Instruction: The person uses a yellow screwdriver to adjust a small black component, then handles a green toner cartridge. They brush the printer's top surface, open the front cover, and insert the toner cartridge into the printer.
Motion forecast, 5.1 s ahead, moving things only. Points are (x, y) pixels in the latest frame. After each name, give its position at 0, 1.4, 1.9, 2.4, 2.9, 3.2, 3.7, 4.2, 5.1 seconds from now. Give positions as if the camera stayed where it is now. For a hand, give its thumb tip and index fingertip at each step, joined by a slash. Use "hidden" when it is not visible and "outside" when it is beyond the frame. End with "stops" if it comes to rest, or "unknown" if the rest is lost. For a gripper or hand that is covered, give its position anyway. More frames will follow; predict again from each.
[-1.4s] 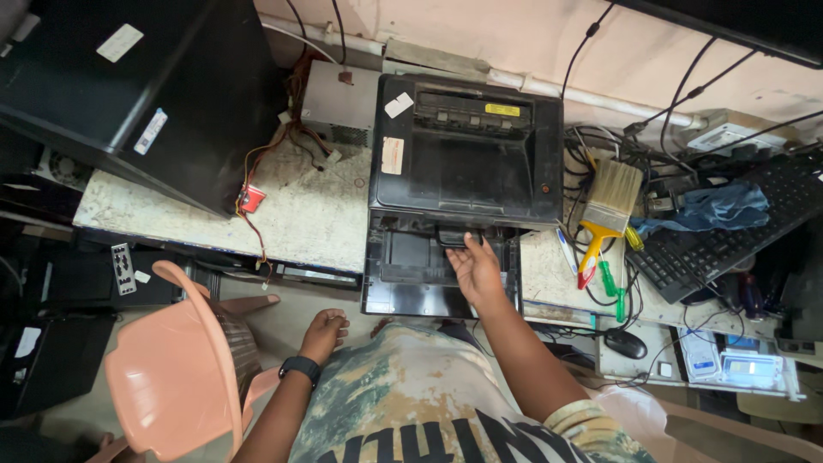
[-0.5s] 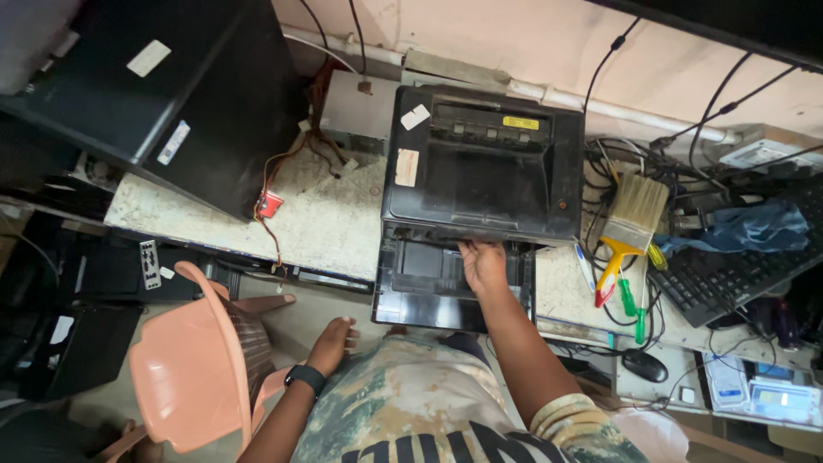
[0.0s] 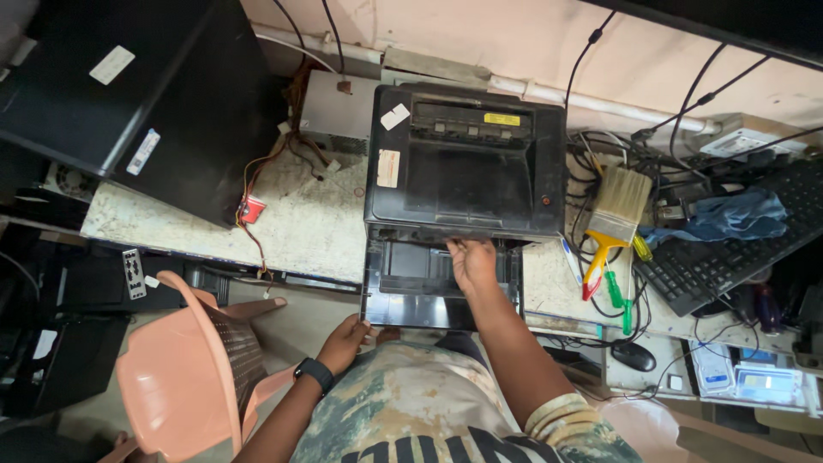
black printer front cover: (441, 295) (441, 293) (435, 293) (434, 277) (442, 252) (448, 243) (454, 248) (452, 256) (455, 275)
left hand: (367, 324)/(372, 326) (366, 321)/(367, 324) (365, 320)/(367, 323) (367, 294)/(360, 306) (373, 261)/(371, 262) (378, 247)/(373, 249) (374, 251)/(368, 251) (360, 265)/(350, 251) (436, 267)/(428, 268)
right hand: (461, 232)/(464, 223) (491, 234)/(467, 230) (509, 234)/(467, 229) (523, 232)/(474, 229) (515, 207)/(477, 212) (563, 229)/(529, 219) (519, 271)/(545, 253) (516, 279)/(548, 261) (509, 306)/(548, 292)

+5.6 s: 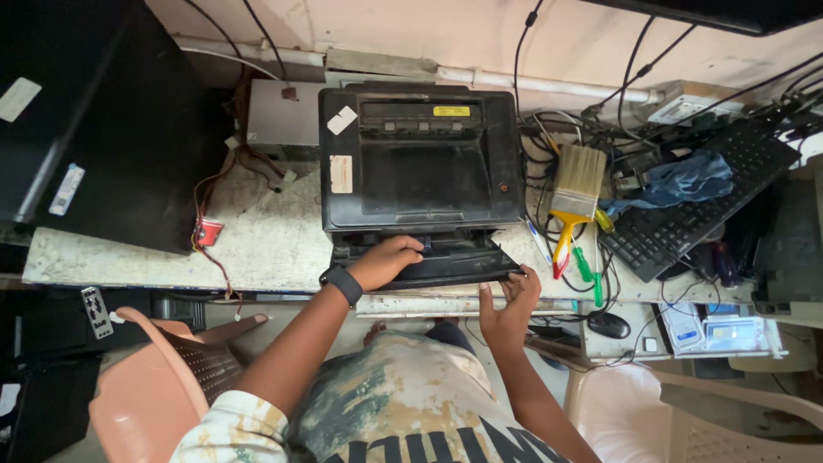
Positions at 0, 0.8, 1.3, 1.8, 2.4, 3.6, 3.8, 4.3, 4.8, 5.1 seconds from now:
black printer front cover: (427, 268) (423, 257) (422, 257) (425, 238) (426, 285) (418, 290) stops
left hand: (418, 257)/(422, 249) (419, 282)/(419, 239) (409, 266)/(418, 234) (411, 257)/(401, 224) (382, 330)/(379, 309) (405, 223)/(408, 217) (403, 217)/(409, 214) (401, 215)/(406, 211) (397, 214)/(401, 213) (360, 251)/(354, 244)
right hand: (483, 287)/(510, 273) (487, 271)/(518, 251) (489, 272)/(517, 254) (494, 248)/(530, 227) (494, 316)/(511, 293) (435, 226)/(430, 225) (438, 222)/(433, 223) (437, 220)/(436, 216) (440, 213)/(436, 214) (425, 217)/(425, 219)

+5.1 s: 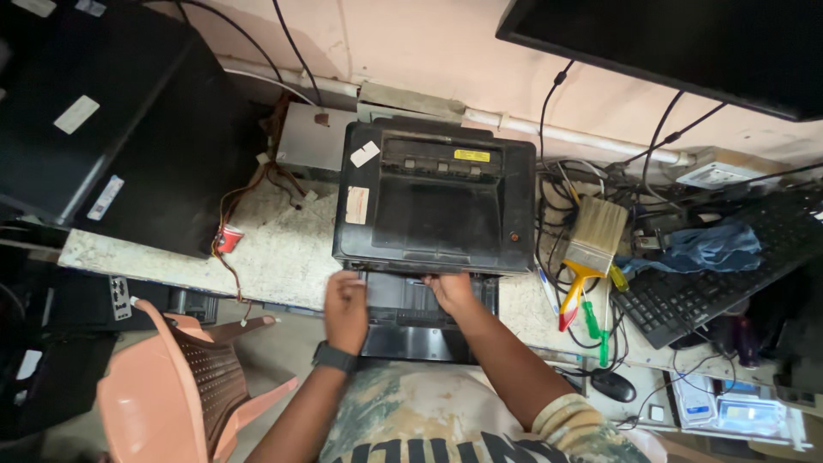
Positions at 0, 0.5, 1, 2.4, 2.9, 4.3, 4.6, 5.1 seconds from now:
black toner cartridge: hidden hidden hidden (432, 315) (440, 351) (425, 297) (422, 292) (426, 285)
left hand: (362, 281)/(357, 274) (385, 255)/(332, 218) (386, 255)/(334, 217) (366, 354)/(364, 346) (444, 386)/(435, 375) (407, 325)/(416, 312) (407, 315)/(408, 294) (416, 292)/(414, 282)
right hand: (432, 254)/(431, 256) (452, 246)/(443, 246) (455, 242)/(438, 243) (463, 373)/(456, 364) (472, 426)/(470, 397) (457, 312)/(455, 315) (455, 295)/(455, 299) (459, 273)/(457, 276)

